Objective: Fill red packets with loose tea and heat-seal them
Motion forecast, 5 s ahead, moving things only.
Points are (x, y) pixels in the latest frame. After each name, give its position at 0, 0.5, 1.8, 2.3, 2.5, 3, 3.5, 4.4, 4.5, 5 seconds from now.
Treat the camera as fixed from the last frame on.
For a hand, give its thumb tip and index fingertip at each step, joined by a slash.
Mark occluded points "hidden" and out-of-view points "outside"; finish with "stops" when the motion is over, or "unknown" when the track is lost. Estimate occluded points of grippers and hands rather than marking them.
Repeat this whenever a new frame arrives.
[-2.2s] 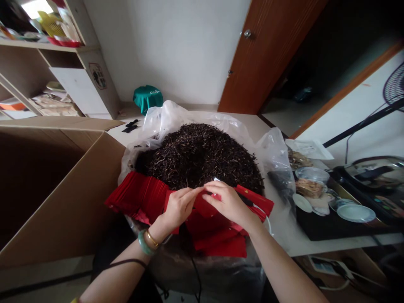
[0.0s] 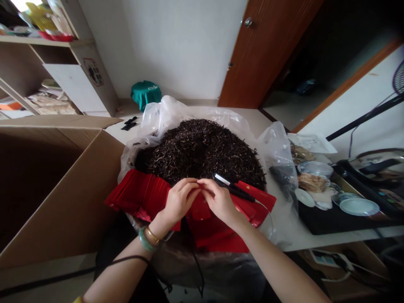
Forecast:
red foil tea packet: (199, 205) (187, 229) (198, 198) (199, 189) (200, 191) (200, 190) (201, 189) (202, 191) stops
left hand: (198, 189)/(200, 188) (201, 200)/(195, 204) (200, 197)/(202, 187) (198, 193)/(196, 178) (199, 193)/(199, 182) (194, 191)/(194, 177) (199, 194)/(197, 176) (190, 189)/(200, 178) (194, 193)/(201, 177) (204, 198)/(204, 183)
right hand: (203, 190)/(195, 183) (194, 211)/(200, 205) (195, 214)/(196, 210) (202, 193)/(198, 190) (199, 192)/(195, 196) (202, 190)/(198, 190) (204, 185)/(196, 190) (204, 186)/(202, 200) (205, 186)/(201, 199) (198, 194)/(201, 205)

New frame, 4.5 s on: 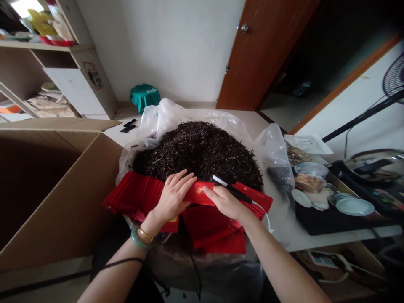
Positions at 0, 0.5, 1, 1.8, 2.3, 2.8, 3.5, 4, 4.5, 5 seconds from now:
red foil tea packet: (198, 193) (199, 195) (197, 194) (191, 190) (184, 185) stops
left hand: (191, 195)/(198, 178) (201, 199)/(201, 185) (196, 196)/(198, 183) (194, 192)/(193, 180) (190, 187)/(187, 176) (189, 186)/(185, 176) (189, 185)/(184, 175) (188, 185)/(183, 173) stops
right hand: (201, 188)/(198, 200) (195, 195)/(198, 206) (194, 196)/(194, 203) (210, 183)/(198, 187) (197, 176)/(194, 161) unknown

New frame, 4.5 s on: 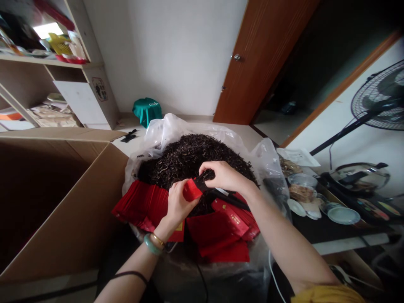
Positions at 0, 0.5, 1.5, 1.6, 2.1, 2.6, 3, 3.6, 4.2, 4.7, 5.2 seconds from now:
red foil tea packet: (192, 190) (191, 191) (189, 191) (189, 191) (189, 191) (190, 192) (190, 192) (190, 192) (189, 192) (195, 195) (198, 195)
handful of dark tea leaves: (205, 178) (200, 180) (195, 184) (195, 185) (194, 186) (194, 187) (194, 187) (193, 187) (193, 185) hidden hidden
left hand: (195, 195)/(190, 181) (194, 195)/(189, 181) (193, 194)/(189, 182) (193, 194)/(189, 183) (195, 192)/(192, 183) (195, 192)/(192, 183) (195, 192)/(191, 182) (195, 192)/(191, 182) (195, 193)/(190, 181) (198, 198)/(195, 184) (201, 201)/(195, 179)
right hand: (207, 181)/(199, 177) (201, 185)/(192, 181) (197, 187)/(189, 182) (196, 188)/(189, 184) (203, 180)/(197, 176) (197, 192)/(193, 193) (204, 175)/(203, 173) (199, 179)/(195, 181) (201, 191)/(199, 185) (204, 199)/(200, 192) (206, 195)/(205, 197)

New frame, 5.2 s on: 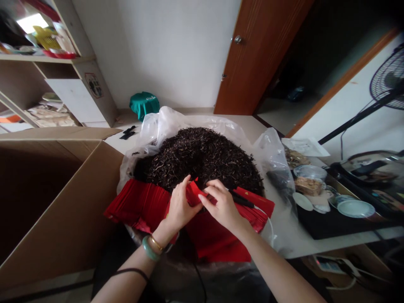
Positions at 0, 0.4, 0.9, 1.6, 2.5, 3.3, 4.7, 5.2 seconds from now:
red foil tea packet: (194, 194) (198, 196) (202, 196) (201, 200) (206, 201) (204, 198) (205, 214) (203, 212)
left hand: (198, 199)/(190, 177) (202, 201)/(195, 184) (209, 208)/(203, 196) (210, 216)/(204, 192) (211, 225)/(208, 203) (209, 211)/(199, 183) (208, 205)/(212, 206) (206, 200)/(206, 200)
right hand: (202, 194)/(200, 197) (207, 195)/(204, 196) (210, 191)/(209, 193) (209, 193)/(201, 185) (211, 190)/(217, 195) (209, 189)/(216, 198) (205, 198)/(211, 207) (206, 197)/(207, 200)

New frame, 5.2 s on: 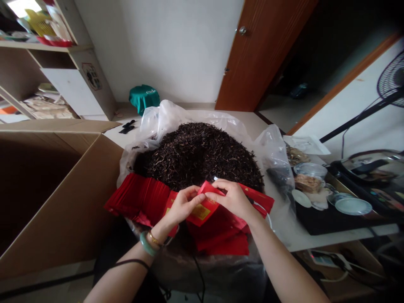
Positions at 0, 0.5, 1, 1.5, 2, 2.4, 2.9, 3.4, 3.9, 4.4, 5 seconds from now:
red foil tea packet: (203, 207) (200, 206) (200, 208) (198, 207) (198, 208) (198, 208) (193, 202) (195, 212) (198, 210) (197, 205) (192, 200)
black handheld heat sealer: (247, 199) (247, 199) (247, 199) (247, 199) (247, 199) (247, 199) (247, 199) (247, 199) (247, 199) (223, 186) (227, 188)
left hand: (207, 195)/(206, 195) (201, 189)/(196, 185) (202, 191)/(198, 191) (201, 190)/(196, 181) (204, 194)/(200, 196) (204, 193)/(202, 196) (197, 185)/(194, 191) (201, 189)/(196, 200) (210, 205)/(205, 193) (210, 202)/(205, 195) (203, 194)/(199, 189)
right hand: (206, 192)/(208, 195) (206, 189)/(206, 193) (205, 190)/(204, 192) (204, 192)/(203, 193) (206, 190)/(205, 193) (209, 185)/(208, 187) (214, 181)/(213, 180) (202, 192)/(203, 194) (203, 191)/(204, 193) (217, 181)/(215, 178) (221, 192)/(221, 180)

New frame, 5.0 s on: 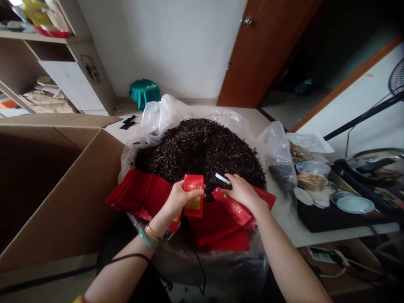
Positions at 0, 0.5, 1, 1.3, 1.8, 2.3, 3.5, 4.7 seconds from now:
red foil tea packet: (194, 196) (197, 200) (201, 205) (201, 207) (201, 208) (202, 206) (197, 201) (198, 209)
black handheld heat sealer: (229, 185) (227, 179) (221, 190) (216, 194) (215, 193) (221, 189) (226, 184) (220, 178)
left hand: (205, 190)/(201, 186) (210, 197)/(205, 190) (215, 206)/(209, 197) (218, 209)/(212, 198) (217, 209)/(209, 199) (215, 206)/(210, 198) (209, 191)/(200, 189) (207, 189)/(203, 192)
right hand: (222, 189)/(223, 177) (221, 184)/(222, 172) (214, 199)/(212, 182) (209, 200)/(207, 189) (209, 198)/(209, 192) (214, 199)/(212, 185) (219, 190)/(218, 177) (209, 187)/(207, 185)

